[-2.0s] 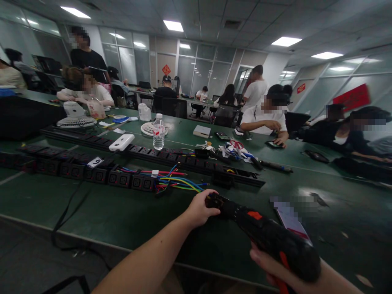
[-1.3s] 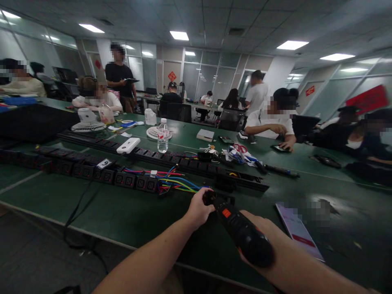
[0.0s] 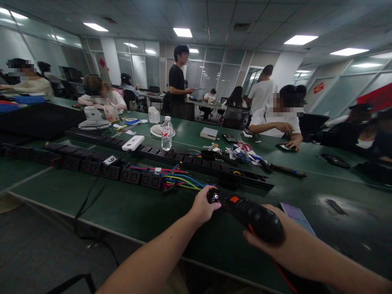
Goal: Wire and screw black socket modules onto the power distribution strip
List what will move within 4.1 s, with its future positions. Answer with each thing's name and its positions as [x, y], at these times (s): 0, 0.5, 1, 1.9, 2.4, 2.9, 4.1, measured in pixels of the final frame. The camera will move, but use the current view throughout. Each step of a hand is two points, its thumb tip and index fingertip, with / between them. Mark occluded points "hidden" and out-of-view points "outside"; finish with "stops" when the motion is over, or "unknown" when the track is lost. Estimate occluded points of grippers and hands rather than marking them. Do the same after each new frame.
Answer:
right hand: [249, 229]/[248, 225] [249, 227]/[250, 216] [248, 225]/[252, 215] [247, 224]/[250, 212] stops

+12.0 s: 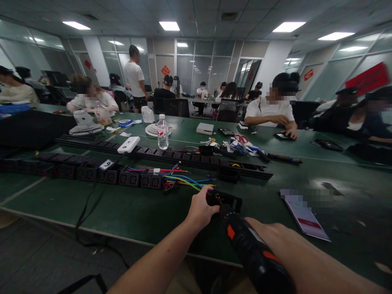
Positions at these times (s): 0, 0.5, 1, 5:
black and orange cordless drill: [252, 252] [252, 250] [258, 248] [262, 250]
left hand: [221, 207]/[214, 192] [220, 208]/[214, 192] [222, 208]/[215, 192] [213, 200]/[214, 191]
right hand: [262, 269]/[241, 244] [259, 264]/[244, 248] [261, 258]/[241, 244] [248, 263]/[236, 242]

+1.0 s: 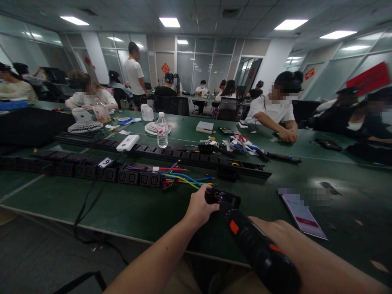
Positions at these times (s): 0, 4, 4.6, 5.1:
left hand: [220, 206]/[214, 190] [212, 198]/[213, 189] stops
right hand: [258, 256]/[239, 243] [246, 261]/[234, 240] [247, 263]/[236, 241] [251, 264]/[238, 243]

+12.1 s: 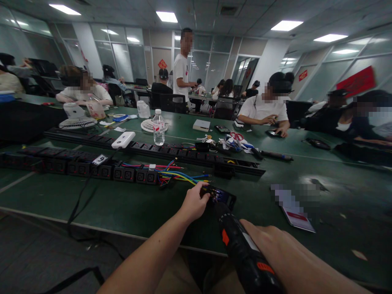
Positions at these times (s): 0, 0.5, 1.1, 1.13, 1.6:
left hand: [209, 194]/[210, 185] [209, 194]/[210, 186] [209, 194]/[210, 184] [209, 194]/[210, 183] [206, 194]/[207, 194]

